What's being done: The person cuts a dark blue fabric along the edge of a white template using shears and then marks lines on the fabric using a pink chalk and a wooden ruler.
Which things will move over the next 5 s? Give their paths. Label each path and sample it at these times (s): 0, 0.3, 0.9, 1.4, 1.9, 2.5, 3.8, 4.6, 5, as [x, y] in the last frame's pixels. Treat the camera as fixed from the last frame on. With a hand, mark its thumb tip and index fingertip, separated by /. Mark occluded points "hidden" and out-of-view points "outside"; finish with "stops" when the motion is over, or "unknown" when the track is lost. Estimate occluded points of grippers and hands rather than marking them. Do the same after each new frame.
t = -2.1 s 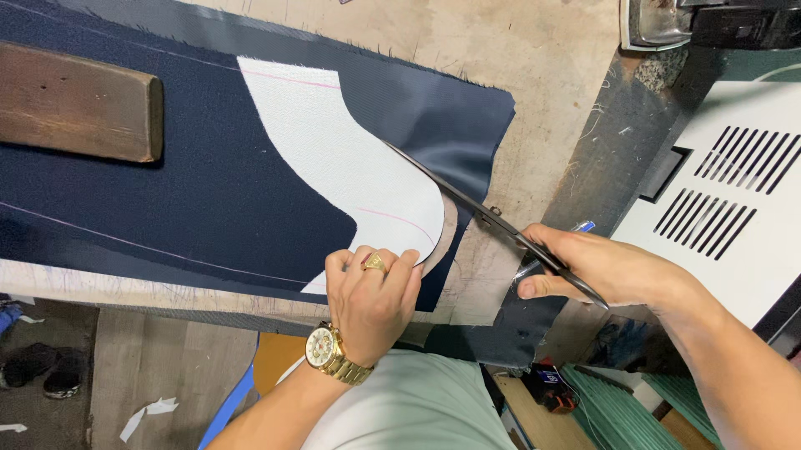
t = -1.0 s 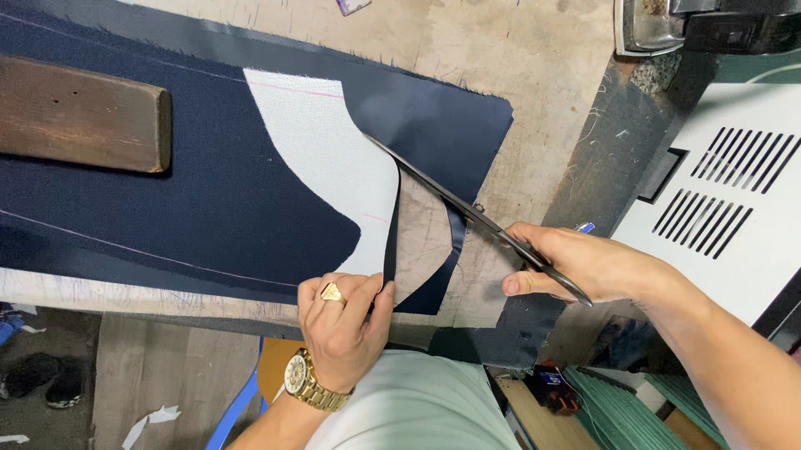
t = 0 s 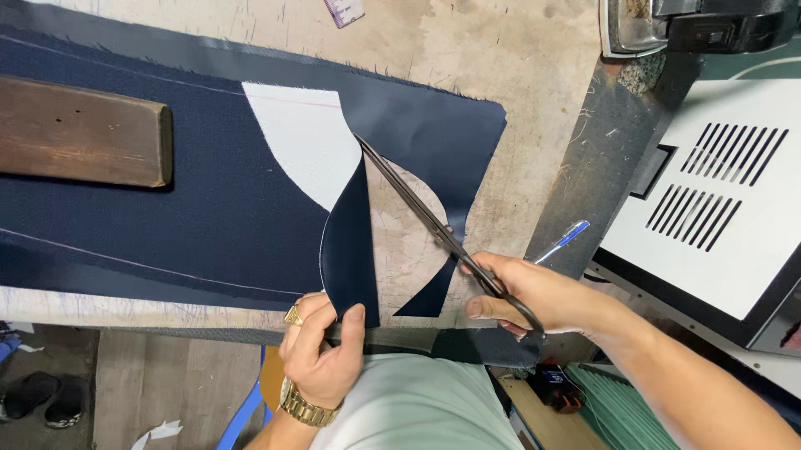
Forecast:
large tailor's shears: [451, 243] [443, 248] [426, 252] [407, 258] [401, 259] [379, 253] [362, 234] [480, 191] [461, 390]
dark blue fabric with white template patches: [238, 204] [235, 205] [233, 202] [234, 202] [231, 202] [227, 200] [237, 196] [215, 195] [221, 194]
curved dark blue fabric scrap: hidden hidden hidden hidden hidden hidden [426, 140] [419, 162] [413, 371]
left hand: [354, 305]/[349, 305] [355, 302]/[351, 300] [331, 313]/[320, 313] [329, 314]/[319, 310] [305, 313]/[301, 313] [302, 317]/[297, 315] [302, 314]/[296, 312] [359, 287]/[354, 284] [378, 439]/[418, 403]
right hand: [462, 308]/[467, 290] [443, 314]/[459, 294] [435, 321]/[433, 305] [392, 324]/[409, 311] [396, 332]/[400, 309] [350, 317]/[374, 300] [330, 290]/[358, 275] [442, 220]/[468, 217] [407, 417]/[433, 388]

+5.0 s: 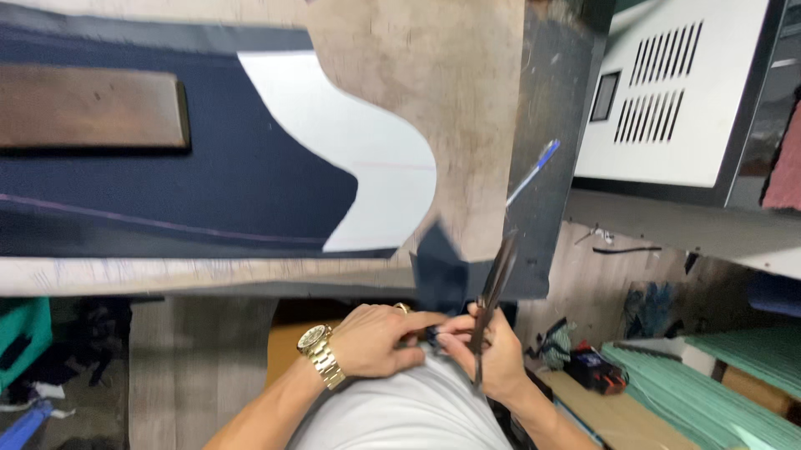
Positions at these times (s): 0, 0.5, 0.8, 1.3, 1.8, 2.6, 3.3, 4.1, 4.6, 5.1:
large tailor's shears: [488, 304] [511, 287] [514, 259] [487, 241] [481, 242] [482, 243] [470, 242] [455, 245] [419, 249] [406, 251]
dark blue fabric with white template patches: [238, 162] [238, 162] [238, 162] [258, 175] [260, 182] [268, 184] [269, 183] [272, 183] [256, 175] [259, 173]
left hand: [420, 354]/[451, 320] [284, 324]/[277, 316] [376, 302]/[380, 290] [396, 257]/[406, 261] [395, 256]/[404, 262] [395, 256]/[403, 261] [396, 256]/[404, 259] [395, 257]/[403, 259] [326, 255]/[335, 256] [326, 253]/[337, 258]
right hand: [444, 338]/[463, 310] [559, 332]/[536, 335] [581, 290]/[543, 286] [538, 272]/[525, 265] [529, 278]/[511, 264] [526, 281]/[507, 259] [516, 282]/[505, 261] [496, 285]/[487, 265] [470, 285]/[467, 271] [455, 286]/[449, 275]

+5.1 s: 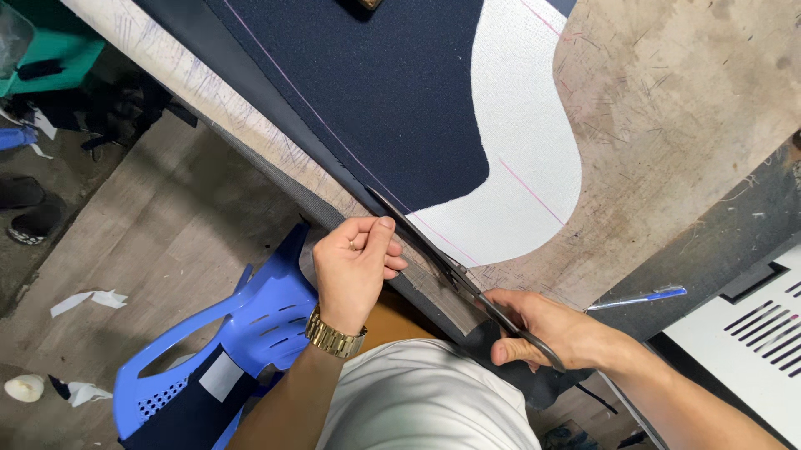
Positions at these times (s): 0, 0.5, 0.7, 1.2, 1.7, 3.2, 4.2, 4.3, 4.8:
large tailor's shears: [461, 278] [455, 269] [438, 259] [434, 258] [416, 243] [374, 208] [333, 154] [333, 151] [311, 124]
dark blue fabric with white template patches: [388, 94] [388, 94] [390, 95] [390, 97] [386, 84] [356, 48] stops
left hand: [388, 220]/[393, 233] [388, 220]/[394, 231] [387, 222]/[395, 229] [385, 223]/[393, 231] [331, 168]/[339, 185] [272, 113]/[213, 69] [282, 114]/[222, 66] [282, 113]/[221, 65] [192, 36]/outside
right hand: [489, 356]/[479, 330] [484, 348]/[469, 318] [457, 335]/[462, 313] [449, 332]/[462, 318] [437, 316]/[430, 295] [385, 273]/[389, 259] [332, 222]/[355, 223] [330, 221]/[353, 223] [309, 186]/[340, 197]

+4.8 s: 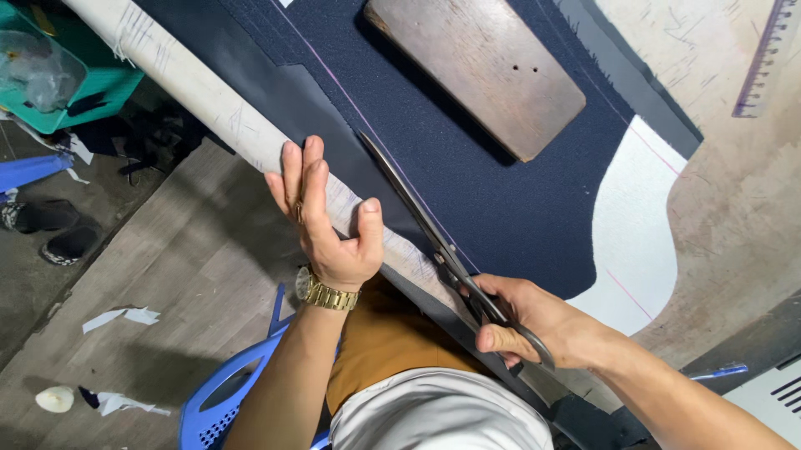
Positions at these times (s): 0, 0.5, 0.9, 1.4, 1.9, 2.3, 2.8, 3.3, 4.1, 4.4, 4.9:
large tailor's shears: [452, 260] [444, 247] [428, 225] [422, 214] [417, 204] [435, 267] [426, 386] [300, 297] [53, 241] [90, 176] [71, 145]
left hand: [364, 199]/[322, 166] [361, 199]/[323, 164] [366, 193]/[325, 156] [365, 191]/[327, 157] [366, 191]/[330, 156] [350, 208]/[318, 168] [256, 196]/[240, 159] [148, 14]/outside outside outside outside
right hand: [475, 341]/[473, 322] [467, 330]/[467, 312] [441, 305]/[443, 294] [436, 299]/[446, 289] [426, 288]/[444, 280] [468, 379]/[446, 335] outside/[426, 423] [249, 379]/[260, 348] outside/[18, 247] outside/[30, 181] outside

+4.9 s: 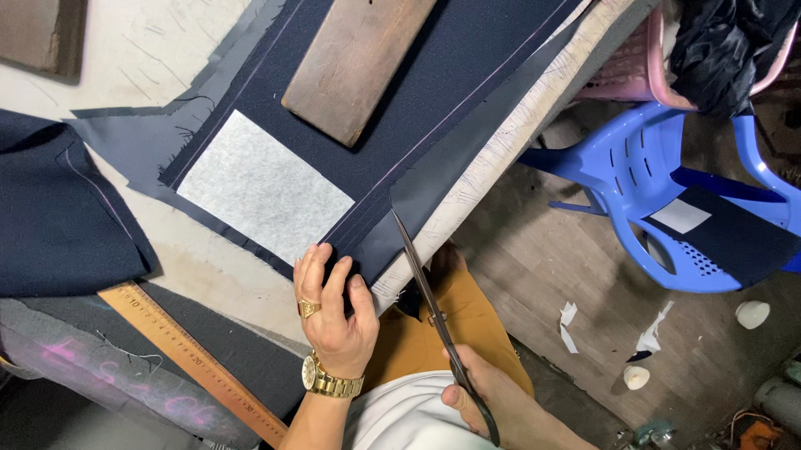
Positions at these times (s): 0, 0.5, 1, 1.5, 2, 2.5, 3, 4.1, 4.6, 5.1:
large tailor's shears: [441, 325] [421, 313] [415, 307] [427, 313] [508, 307] [617, 220] [545, 179] [537, 84] [532, 62] [473, 126]
long dark blue fabric strip: hidden hidden hidden [468, 148] [468, 148] [468, 148] [468, 148] [499, 180] hidden hidden
left hand: [349, 277]/[348, 261] [348, 277]/[346, 261] [348, 278]/[344, 262] [347, 279]/[346, 265] [392, 290]/[390, 288] [482, 232]/[492, 260] [432, 229]/[452, 232] [447, 280]/[448, 269] [440, 290]/[432, 286] [394, 238]/[395, 212]
right hand: [439, 393]/[441, 361] [417, 384]/[418, 351] [403, 381]/[412, 350] [446, 380]/[421, 364] [551, 376]/[510, 348] [644, 287]/[616, 268] [590, 247]/[577, 238] [628, 69]/[641, 54] [610, 15]/[573, 39] [542, 83]/[564, 80]

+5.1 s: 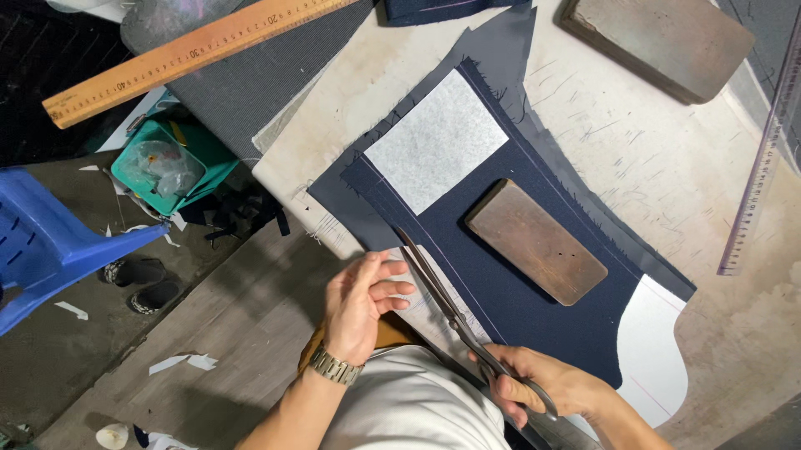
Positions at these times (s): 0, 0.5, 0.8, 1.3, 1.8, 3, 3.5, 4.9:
large tailor's shears: [461, 328] [490, 339] [489, 339] [480, 325] [471, 314] [461, 305] [454, 299] [445, 284]
left hand: [373, 254]/[391, 253] [383, 236]/[390, 254] [385, 238]/[389, 258] [396, 237]/[398, 257] [401, 238]/[389, 260] [393, 239]/[389, 266] [394, 239]/[384, 269] [368, 229]/[372, 242]
right hand: [496, 385]/[484, 389] [520, 399]/[511, 402] [519, 399]/[508, 402] [506, 381]/[493, 378] [489, 371]/[476, 358] [481, 363]/[471, 343] [475, 362]/[460, 340] [453, 348]/[458, 332]

